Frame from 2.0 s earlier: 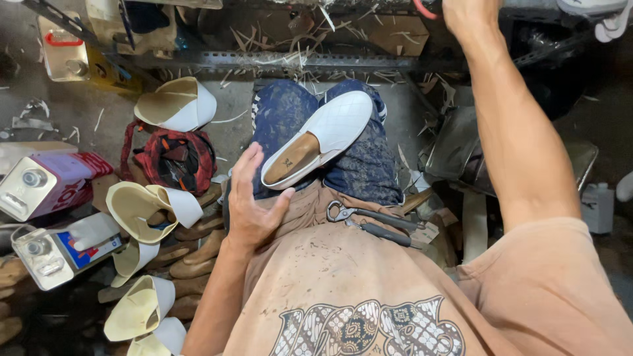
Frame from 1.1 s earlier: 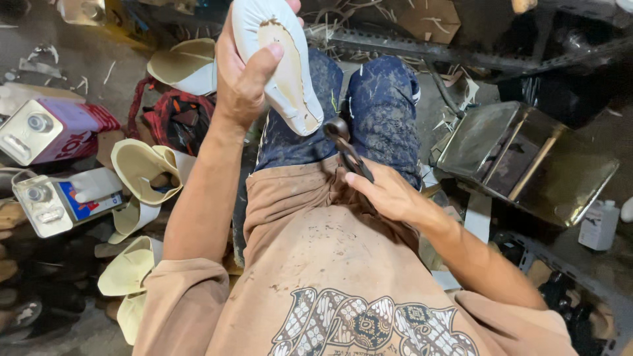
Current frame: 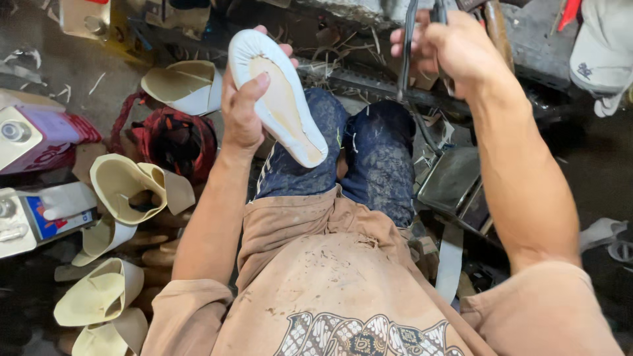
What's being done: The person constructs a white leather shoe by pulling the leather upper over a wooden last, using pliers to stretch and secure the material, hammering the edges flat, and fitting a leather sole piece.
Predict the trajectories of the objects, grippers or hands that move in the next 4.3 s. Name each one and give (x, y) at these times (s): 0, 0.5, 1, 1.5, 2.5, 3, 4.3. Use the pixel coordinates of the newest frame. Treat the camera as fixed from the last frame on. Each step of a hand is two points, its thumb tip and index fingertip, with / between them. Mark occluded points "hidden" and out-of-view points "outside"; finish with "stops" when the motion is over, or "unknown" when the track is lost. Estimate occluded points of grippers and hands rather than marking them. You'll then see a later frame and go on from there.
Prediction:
white leather shoe on wooden last: (278, 97) (315, 114) (321, 107) (294, 110) (372, 161) (373, 162) (369, 157)
black-handled pliers: (423, 44) (365, 159) (364, 142) outside hidden hidden hidden
wooden-handled hammer: (497, 35) (497, 35) (497, 35) (530, 63) (566, 96) (519, 163) (513, 139)
left hand: (267, 85)/(264, 37) (292, 114)/(324, 66) (295, 100)/(331, 59) (240, 89)/(308, 64) (408, 184)/(424, 153) (417, 181)/(420, 161) (425, 169)/(414, 159)
right hand: (420, 49)/(413, 37) (377, 184)/(354, 172) (369, 166)/(370, 183) outside (548, 98)/(559, 89) (457, 187)/(455, 165) (460, 160)/(463, 169)

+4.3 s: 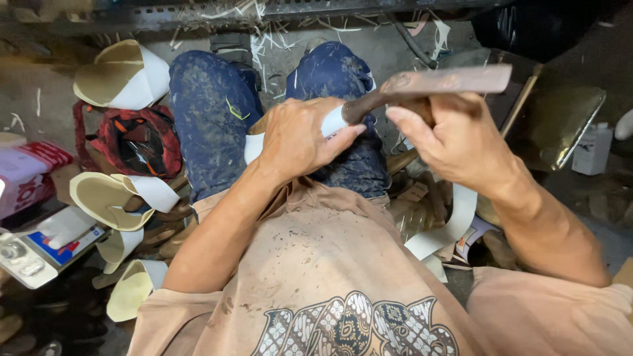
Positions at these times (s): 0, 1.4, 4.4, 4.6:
white leather shoe on wooden last: (295, 131) (284, 173) hidden hidden
wooden-handled hammer: (430, 91) (388, 206) hidden hidden
white shoe upper with cream lining: (152, 192) (152, 192) (140, 182) (135, 184)
left hand: (361, 132)/(349, 118) (316, 200)/(318, 170) (169, 188)/(138, 193) (153, 187)/(130, 187)
right hand: (395, 115)/(408, 121) (399, 167)/(408, 209) unknown

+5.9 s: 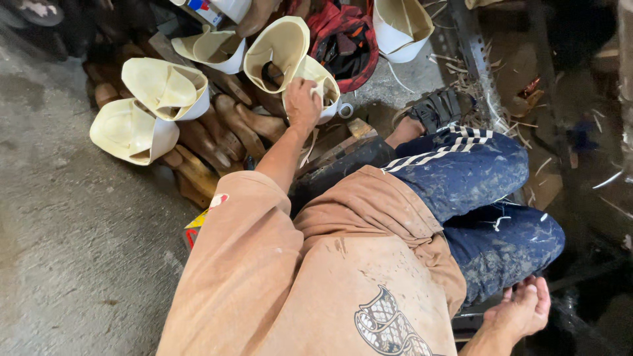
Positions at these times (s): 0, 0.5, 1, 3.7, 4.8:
white shoe upper with cream lining: (276, 54) (289, 42) outside (303, 15) (303, 15)
white shoe upper with cream lining: (320, 87) (320, 87) (320, 87) (320, 87) (424, 87)
left hand: (315, 98)/(317, 89) (281, 68)/(288, 57) (318, 17)/(330, 8) (275, 108)/(264, 100) (378, 72)/(385, 71)
right hand: (529, 292)/(541, 285) (530, 285)/(542, 277) (551, 284)/(569, 277) (551, 269)/(563, 259) (559, 250)/(591, 246)

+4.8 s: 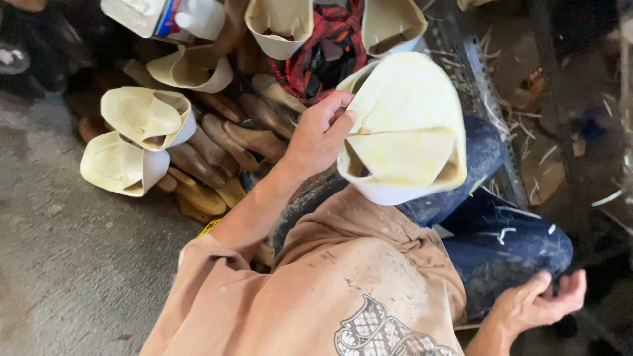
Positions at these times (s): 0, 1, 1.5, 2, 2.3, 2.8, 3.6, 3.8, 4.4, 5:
white shoe upper with cream lining: (404, 129) (414, 194) (419, 198) (426, 200) (428, 192) (430, 195) (277, 131) (279, 137) stops
white shoe upper with cream lining: (193, 68) (193, 68) (193, 68) (193, 68) (193, 68) (193, 68) (193, 68) (193, 68) (205, 92) (266, 82)
left hand: (353, 119)/(361, 113) (398, 189)/(415, 150) (402, 233)/(420, 190) (392, 242)/(385, 237) (410, 241)/(398, 238) (405, 227)/(391, 166) (257, 143)/(247, 139) (213, 106)/(212, 110) (205, 128)/(205, 120) (249, 133)/(249, 129)
right hand: (549, 282)/(582, 279) (443, 208)/(435, 202) (408, 224)/(416, 206) (476, 188)/(462, 203) (476, 180)/(464, 182) (408, 256)/(398, 237) (483, 224)/(479, 214) (487, 229)/(485, 219) (483, 239)/(478, 230) (471, 228)/(468, 217)

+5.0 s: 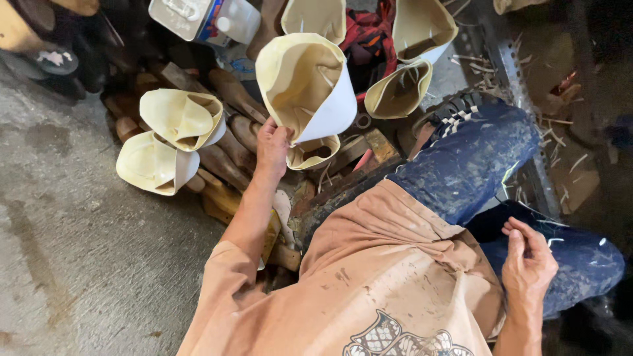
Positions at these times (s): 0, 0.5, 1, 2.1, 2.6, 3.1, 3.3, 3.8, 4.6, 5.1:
white shoe upper with cream lining: (314, 151) (314, 151) (314, 151) (452, 145) (495, 204) (471, 290) (425, 267) (445, 257) (462, 248) (462, 248)
white shoe upper with cream lining: (305, 87) (254, 17) (290, 3) stops
left hand: (289, 137)/(290, 132) (243, 62)/(248, 53) (301, 73)/(296, 69) (440, 184)/(449, 174) (554, 349)/(553, 295) (507, 261)/(511, 254) (455, 263)/(457, 257) (485, 231)/(487, 223) outside outside
right hand: (519, 236)/(514, 225) (517, 250)/(512, 240) (558, 271)/(552, 260) (538, 280)/(583, 258) (559, 283)/(577, 266) (551, 337)/(556, 326) (567, 342)/(567, 335) (561, 348)/(563, 333) outside outside

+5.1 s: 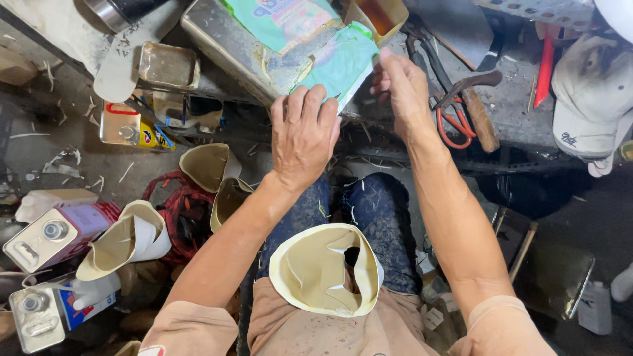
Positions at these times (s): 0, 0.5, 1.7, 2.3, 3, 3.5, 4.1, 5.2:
white shoe upper with cream lining: (326, 270) (326, 270) (326, 270) (326, 270) (326, 270) (326, 270) (295, 259) (287, 333)
green plastic bag: (312, 47) (302, 43) (297, 58) (285, 63) (320, 42) (342, 62) (314, 84) hidden
large rectangular metal tin: (259, 49) (239, 51) (239, 51) (239, 51) (239, 51) (239, 51) (239, 51) hidden
flat cream stiffener piece: hidden (340, 67) (342, 60) (350, 58) (442, 172) (396, 253) (396, 241) (396, 241)
left hand: (337, 121)/(332, 112) (294, 86)/(291, 92) (257, 68)/(264, 73) (239, 80)/(248, 82) (344, 92)/(339, 94) (365, 64)/(380, 28) (238, 206)/(241, 200) (308, 304)/(294, 280)
right hand: (384, 57)/(375, 73) (379, 21)/(375, 44) (354, 64)/(354, 63) (367, 59)/(350, 51) (457, 176)/(452, 167) (413, 247)/(419, 225) (395, 270)/(382, 262) (373, 297)/(363, 266)

